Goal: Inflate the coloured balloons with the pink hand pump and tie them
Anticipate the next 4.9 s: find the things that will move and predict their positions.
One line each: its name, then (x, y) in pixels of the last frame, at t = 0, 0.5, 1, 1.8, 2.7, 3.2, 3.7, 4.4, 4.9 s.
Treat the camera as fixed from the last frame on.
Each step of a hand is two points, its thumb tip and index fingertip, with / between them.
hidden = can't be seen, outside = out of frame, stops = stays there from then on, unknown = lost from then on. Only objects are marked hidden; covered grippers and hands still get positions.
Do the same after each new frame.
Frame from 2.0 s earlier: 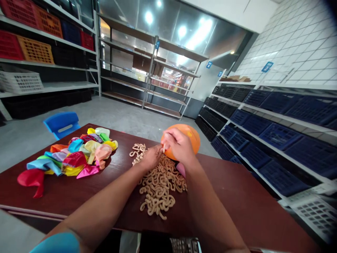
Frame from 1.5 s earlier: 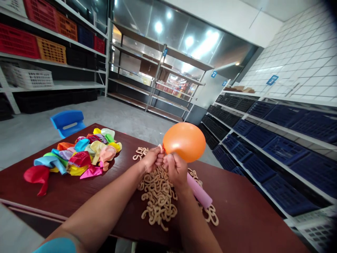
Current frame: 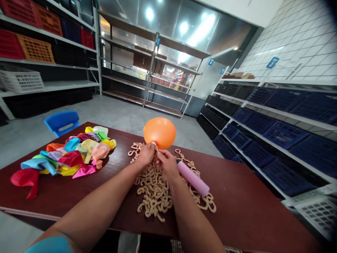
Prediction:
orange balloon: (160, 132) (167, 134) (162, 134) (166, 130) (166, 131) (158, 136) (155, 138) (168, 129) (151, 136)
short beige cord: (155, 146) (160, 149) (162, 150) (164, 151) (163, 154) (169, 155) (170, 158) (160, 138) hidden
left hand: (155, 143)/(155, 152) (161, 149)/(160, 154) (162, 151)/(161, 156) (163, 149)/(164, 155) (164, 149)/(164, 156) (170, 157)/(164, 164) (171, 159)/(166, 166) (161, 136)/(159, 141) (140, 140)/(138, 140)
right hand: (159, 152)/(157, 151) (163, 152)/(162, 151) (164, 151)/(164, 154) (169, 149)/(167, 149) (167, 151)/(165, 152) (174, 149)/(172, 151) (174, 149)/(172, 152) (166, 152)/(166, 146) (164, 153)/(162, 149)

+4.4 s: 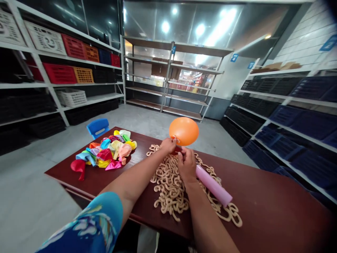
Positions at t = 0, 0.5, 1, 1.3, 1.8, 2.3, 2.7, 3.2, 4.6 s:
orange balloon: (184, 131) (167, 138) hidden hidden hidden hidden hidden hidden hidden
peach balloon: (125, 150) (125, 150) (126, 149) (138, 143) (171, 146) (173, 150) (156, 145) (147, 143) (141, 143)
pink hand pump: (212, 184) (212, 184) (212, 184) (212, 184) (212, 184) (212, 184) (212, 184) (199, 175) (170, 162)
left hand: (177, 138)/(175, 144) (157, 142)/(156, 141) (127, 146)/(122, 146) (139, 138)/(138, 141) (169, 142)/(170, 145) (170, 145)/(174, 155) (160, 141)/(163, 140) (155, 140)/(154, 138) (151, 136)/(150, 138)
right hand: (181, 153)/(182, 148) (179, 155)/(178, 150) (178, 155)/(176, 152) (177, 155)/(175, 152) (173, 156)/(172, 155) (172, 155)/(170, 149) (175, 154)/(175, 149) (203, 182)/(210, 176) (179, 169)/(179, 157)

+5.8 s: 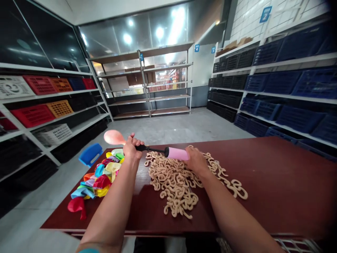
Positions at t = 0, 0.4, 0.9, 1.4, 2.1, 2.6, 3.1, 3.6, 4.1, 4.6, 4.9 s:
peach balloon: (114, 138) (117, 138) (126, 138) (121, 144) (114, 144) (129, 143) (114, 146) (124, 143) (111, 143) (123, 141) (110, 144)
pink hand pump: (179, 154) (177, 156) (175, 155) (178, 156) (184, 154) (177, 156) (187, 153) (175, 157) (188, 153) (174, 157) (185, 153)
left hand: (131, 136)/(133, 135) (136, 135)/(138, 134) (147, 141)/(142, 135) (143, 145)/(138, 146) (137, 145)/(133, 147) (151, 147)/(147, 148) (138, 145)/(134, 147) (149, 146)/(145, 148) (137, 144)/(133, 146) (148, 146)/(144, 147) (139, 144)/(135, 146)
right hand: (186, 157)/(186, 153) (184, 159)/(184, 155) (183, 158)/(183, 154) (187, 160)/(186, 155) (192, 156)/(190, 151) (186, 158)/(186, 155) (196, 153)/(194, 150) (184, 158)/(184, 155) (196, 152)/(194, 150) (182, 160)/(181, 155) (193, 154)/(191, 150)

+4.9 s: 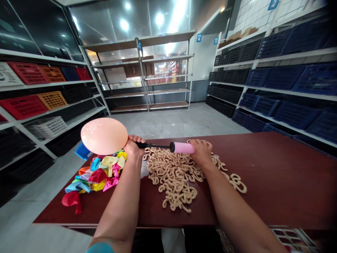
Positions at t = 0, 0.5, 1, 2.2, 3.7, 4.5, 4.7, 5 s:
peach balloon: (104, 136) (116, 135) (102, 136) (107, 137) (106, 137) (114, 134) (101, 138) (105, 137)
pink hand pump: (184, 148) (174, 152) (186, 147) (181, 150) (184, 150) (176, 152) (186, 149) (183, 150)
left hand: (136, 138)/(132, 140) (145, 139)/(141, 141) (134, 138)/(131, 140) (139, 139)/(135, 141) (137, 140)/(134, 141) (143, 139)/(141, 142) (134, 140)/(131, 141) (138, 140)/(134, 142)
right hand: (193, 148)/(190, 145) (181, 155)/(181, 147) (194, 150)/(191, 144) (189, 153)/(187, 145) (191, 153)/(189, 146) (183, 156)/(182, 149) (193, 152)/(191, 145) (189, 153)/(188, 146)

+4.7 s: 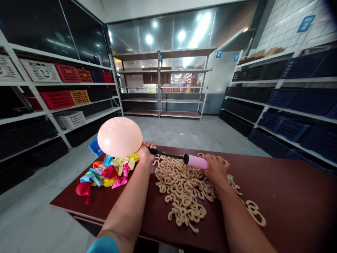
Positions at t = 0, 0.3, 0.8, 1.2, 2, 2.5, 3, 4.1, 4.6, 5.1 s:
peach balloon: (120, 137) (123, 137) (129, 135) (123, 134) (120, 138) (136, 132) (127, 135) (147, 128) (180, 136) (222, 146)
pink hand pump: (198, 162) (194, 163) (188, 163) (194, 163) (197, 162) (185, 163) (189, 164) (232, 187) (234, 190) (234, 190)
left hand: (148, 144)/(145, 145) (151, 145)/(148, 145) (155, 145)/(152, 146) (150, 144)/(148, 145) (149, 144)/(146, 145) (160, 146)/(157, 148) (157, 146)/(155, 147) (167, 150)/(164, 151) unknown
right hand: (205, 166)/(204, 159) (201, 167)/(200, 159) (196, 169)/(193, 159) (201, 168)/(198, 159) (204, 166)/(201, 156) (189, 169)/(188, 157) (193, 169)/(191, 158) (202, 169)/(204, 163) unknown

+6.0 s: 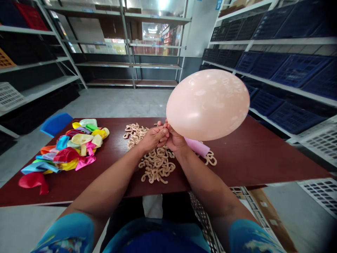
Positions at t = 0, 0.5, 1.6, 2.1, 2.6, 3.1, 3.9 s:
peach balloon: (207, 105) (191, 97) (158, 105) (153, 98) (152, 99) (164, 98) (164, 100)
short beige cord: hidden hidden (159, 133) (172, 120) (164, 123) (161, 127) (142, 123)
left hand: (168, 129)/(168, 136) (163, 127)/(162, 136) (146, 117)/(146, 121) (149, 117)/(151, 122) (160, 123)/(164, 126) (160, 125)/(163, 128) (154, 121)/(151, 127)
right hand: (169, 125)/(168, 123) (165, 126)/(163, 129) (164, 125)/(163, 126) (177, 118)/(173, 122) (164, 126)/(162, 125) (165, 126)/(165, 125) (138, 112)/(132, 105)

